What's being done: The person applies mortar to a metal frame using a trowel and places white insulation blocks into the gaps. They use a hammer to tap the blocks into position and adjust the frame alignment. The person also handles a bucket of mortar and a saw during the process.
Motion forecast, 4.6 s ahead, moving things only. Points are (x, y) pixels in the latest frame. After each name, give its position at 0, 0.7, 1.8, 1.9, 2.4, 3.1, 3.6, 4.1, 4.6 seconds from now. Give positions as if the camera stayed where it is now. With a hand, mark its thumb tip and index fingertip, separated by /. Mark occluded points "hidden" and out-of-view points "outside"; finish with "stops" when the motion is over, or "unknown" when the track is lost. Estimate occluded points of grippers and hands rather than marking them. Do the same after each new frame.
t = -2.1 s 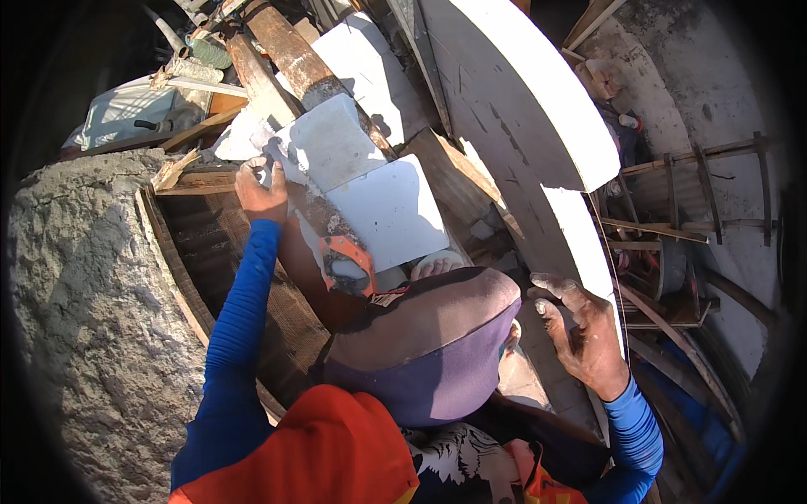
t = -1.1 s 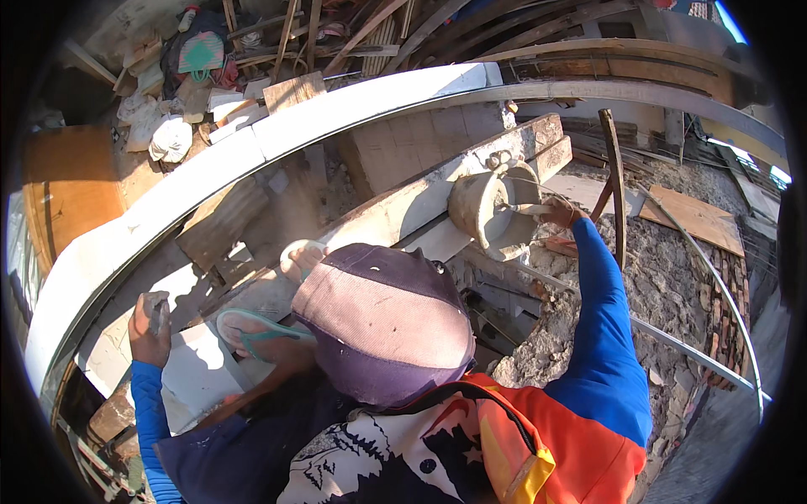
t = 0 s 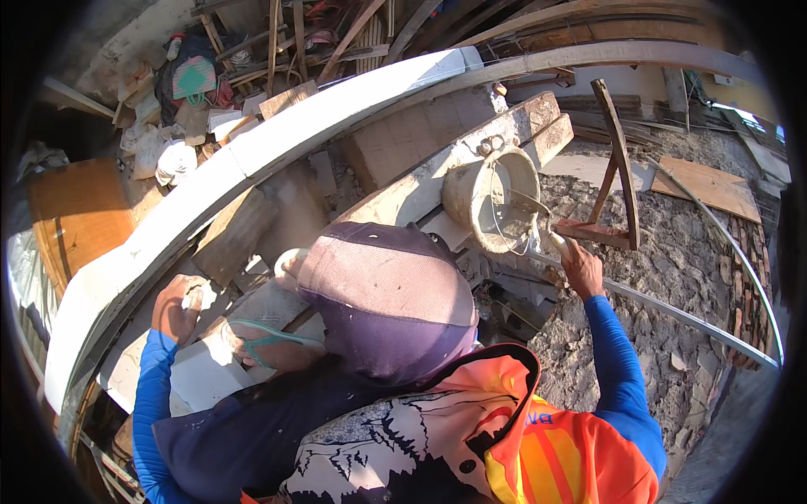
pointed mortar trowel: (541, 217) (544, 217) (126, 222) (128, 222) (78, 270) (110, 225) (99, 263) (101, 277) (96, 289)
left hand: (196, 295)/(197, 283) (189, 307)/(188, 292) (167, 413)/(163, 420) (173, 410)/(165, 417) (192, 405)/(171, 416) (193, 400)/(167, 415) (194, 396)/(168, 409) (196, 392)/(167, 412) (197, 387)/(164, 411)
right hand: (565, 259)/(569, 241) (569, 259)/(577, 241) (137, 206)/(140, 187) (130, 212)/(139, 195) (73, 237)/(93, 218) (96, 210)/(109, 200) (91, 253)/(105, 241) (101, 270)/(107, 259) (94, 277)/(99, 260)

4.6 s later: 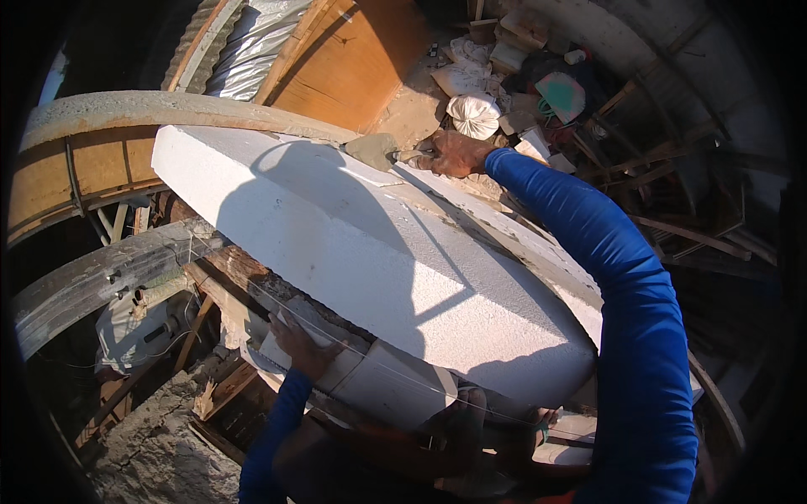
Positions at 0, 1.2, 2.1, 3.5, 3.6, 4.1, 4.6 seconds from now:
pointed mortar trowel: (382, 154) (454, 280) (452, 265) outside (611, 495) (590, 493) (591, 501)
right hand: (416, 164)/(430, 153) (488, 316)/(497, 310) (477, 295)/(487, 275) outside outside (593, 500)/(605, 490) (600, 438)/(611, 417)

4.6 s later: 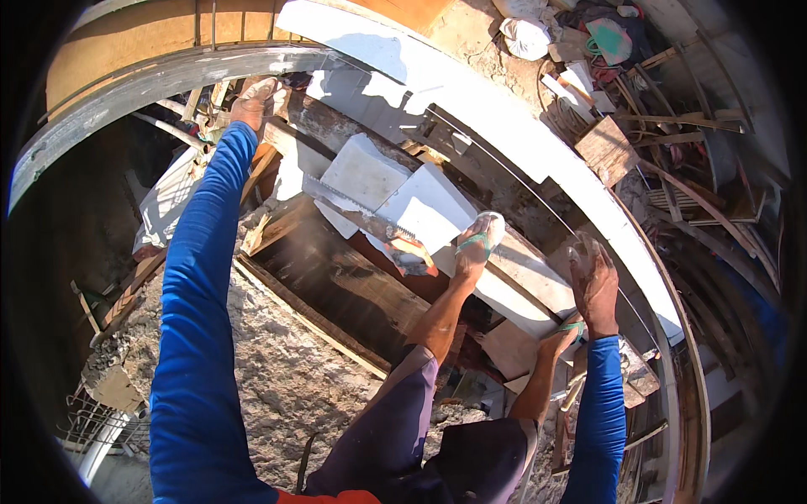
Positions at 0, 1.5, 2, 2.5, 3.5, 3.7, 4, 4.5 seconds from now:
left hand: (267, 85)/(273, 85) (309, 51)/(322, 43) (309, 57)/(318, 48) (301, 55)/(309, 42) (306, 60)/(313, 47) (307, 62)/(314, 49) (306, 67)/(313, 53) (308, 77)/(315, 62)
right hand: (579, 258)/(588, 241) (335, 31)/(346, 30) unknown

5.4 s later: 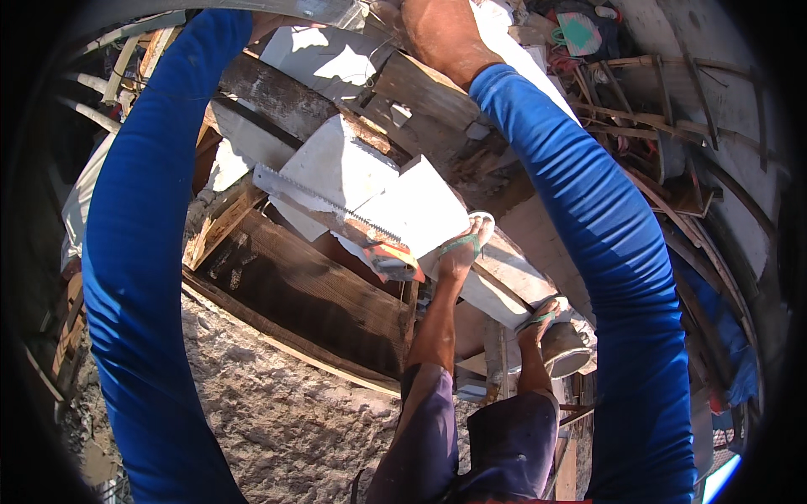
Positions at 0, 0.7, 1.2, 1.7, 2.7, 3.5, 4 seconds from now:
thin white guide string: hidden hidden hidden hidden hidden (558, 283) (557, 258)
left hand: (307, 11)/outside outside (300, 8)/outside (306, 4)/outside (315, 11)/(305, 7) (320, 48)/(325, 36) (290, 10)/outside
right hand: (392, 0)/outside outside outside outside (411, 33)/(396, 13) (393, 23)/outside outside

